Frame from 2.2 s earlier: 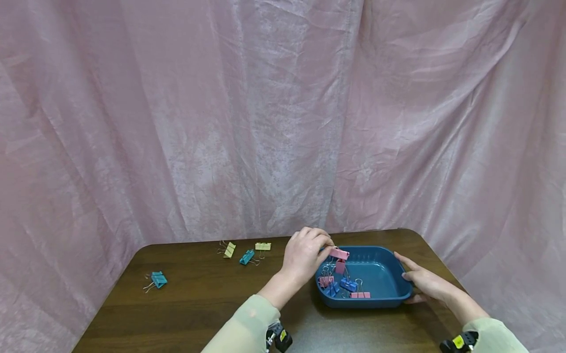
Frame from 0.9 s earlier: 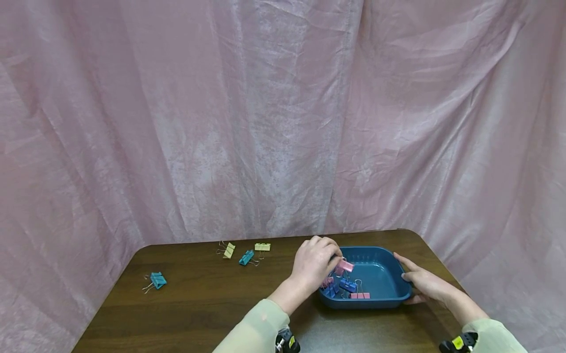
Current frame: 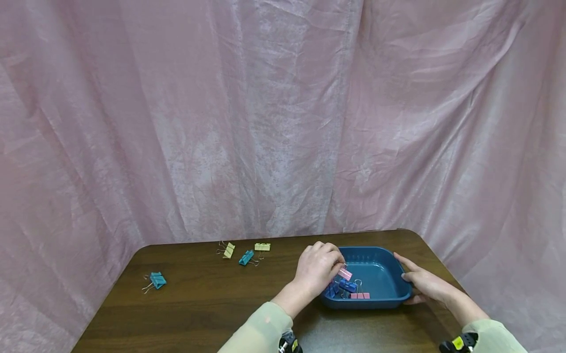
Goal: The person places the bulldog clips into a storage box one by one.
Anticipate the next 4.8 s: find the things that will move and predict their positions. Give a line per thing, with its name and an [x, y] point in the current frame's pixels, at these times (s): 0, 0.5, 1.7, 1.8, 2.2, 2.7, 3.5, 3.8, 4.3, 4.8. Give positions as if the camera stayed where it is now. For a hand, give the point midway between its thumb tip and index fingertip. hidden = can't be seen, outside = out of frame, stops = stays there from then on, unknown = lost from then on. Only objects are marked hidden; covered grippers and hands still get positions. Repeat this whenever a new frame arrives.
left hand: [340, 262] [341, 257] [330, 248] [329, 247] [323, 245] [310, 244] [286, 242] [275, 240] [260, 238] [250, 239]

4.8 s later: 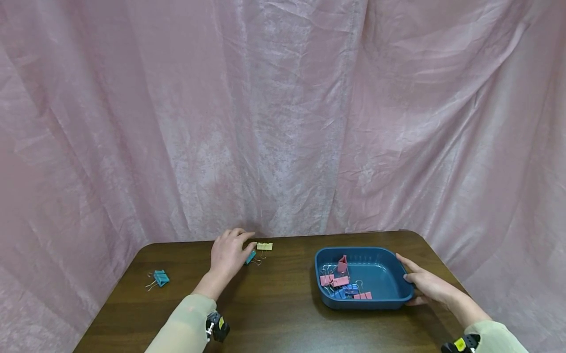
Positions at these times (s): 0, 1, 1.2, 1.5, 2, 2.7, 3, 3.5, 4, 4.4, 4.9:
left hand: [253, 238] [248, 252] [249, 251] [249, 250] [250, 252] [250, 253] [248, 254] [242, 252] [240, 248] [242, 245] [245, 239]

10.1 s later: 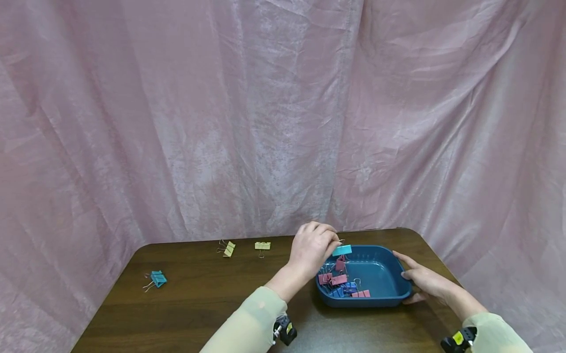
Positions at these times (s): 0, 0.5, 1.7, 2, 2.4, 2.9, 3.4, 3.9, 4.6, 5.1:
teal binder clip: [342, 250] [346, 252] [353, 258] [353, 259] [349, 269] [373, 272] stops
left hand: [336, 240] [339, 243] [346, 247] [347, 247] [349, 247] [349, 246] [348, 242] [342, 237] [327, 232] [309, 231]

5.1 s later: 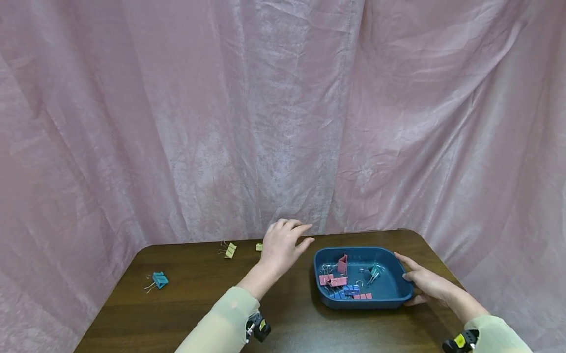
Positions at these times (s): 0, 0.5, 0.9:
left hand: [310, 232] [293, 228] unknown

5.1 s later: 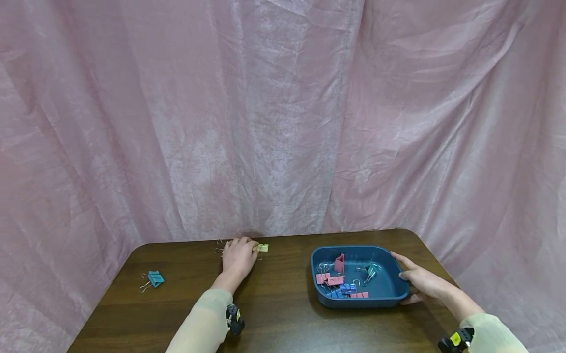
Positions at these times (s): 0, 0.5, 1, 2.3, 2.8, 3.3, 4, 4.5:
left hand: [256, 247] [255, 250] [254, 252] [250, 250] [250, 247] [250, 245] [249, 239] [250, 236]

